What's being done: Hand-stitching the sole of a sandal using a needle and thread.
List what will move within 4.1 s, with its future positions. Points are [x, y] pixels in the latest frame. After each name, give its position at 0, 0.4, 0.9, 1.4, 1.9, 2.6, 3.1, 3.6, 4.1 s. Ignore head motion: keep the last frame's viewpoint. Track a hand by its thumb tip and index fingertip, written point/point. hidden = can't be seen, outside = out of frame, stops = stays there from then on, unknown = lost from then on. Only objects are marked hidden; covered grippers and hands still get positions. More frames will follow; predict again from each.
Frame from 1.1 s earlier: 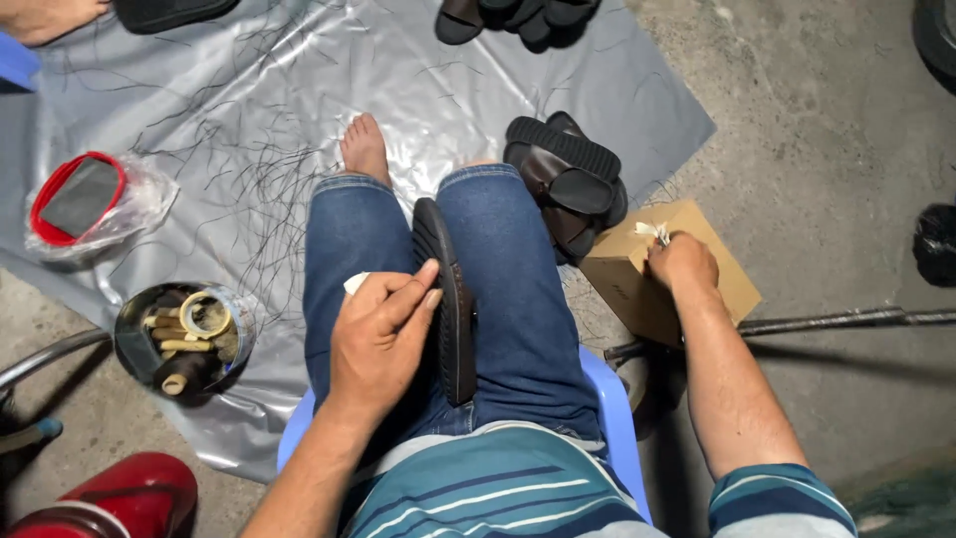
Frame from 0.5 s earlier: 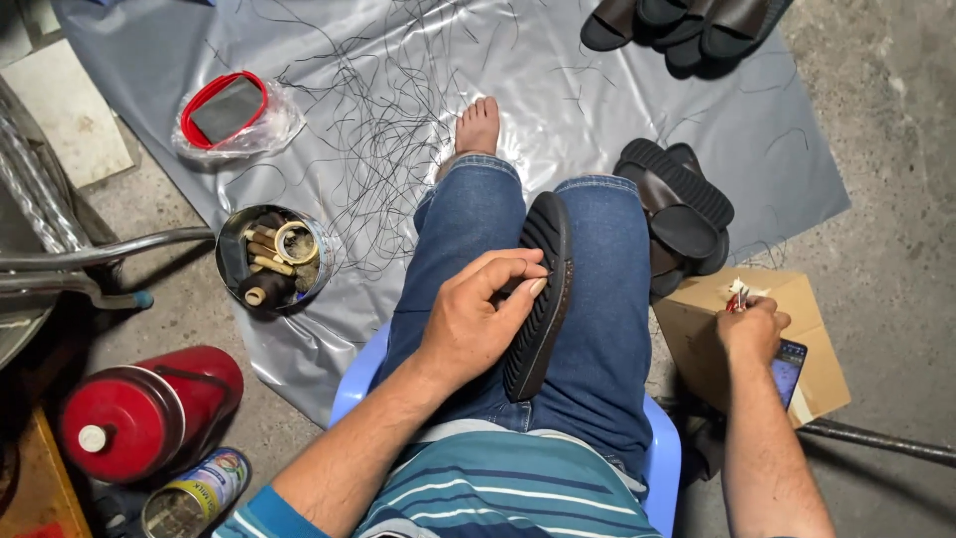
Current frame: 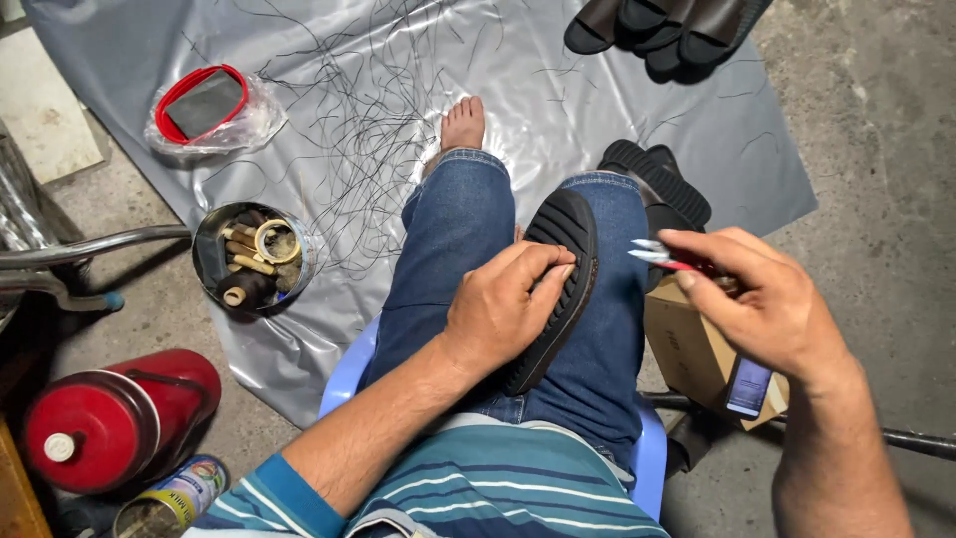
dark brown slide sandal with black ribbed sole: [556, 284] [556, 286] [563, 291] [566, 294] [622, 241] [648, 212] outside hidden hidden
red-handled thread snips: [672, 260] [629, 269] [603, 271] [643, 228] [742, 301] [755, 275] outside [742, 315] [754, 300]
left hand: [563, 271]/[566, 259] [575, 272]/[577, 262] [577, 277]/[578, 264] [563, 272]/[566, 262] [525, 263]/[543, 274] [567, 374]/[578, 369] outside [569, 334]/[576, 300] [530, 340]/[533, 315]
right hand: [683, 278]/[667, 236] [623, 285]/[621, 253] [603, 279]/[629, 264] [613, 246]/[624, 221] [662, 303]/[699, 282] [718, 267]/[738, 275] outside [739, 302]/[729, 320] [745, 289]/[774, 304]

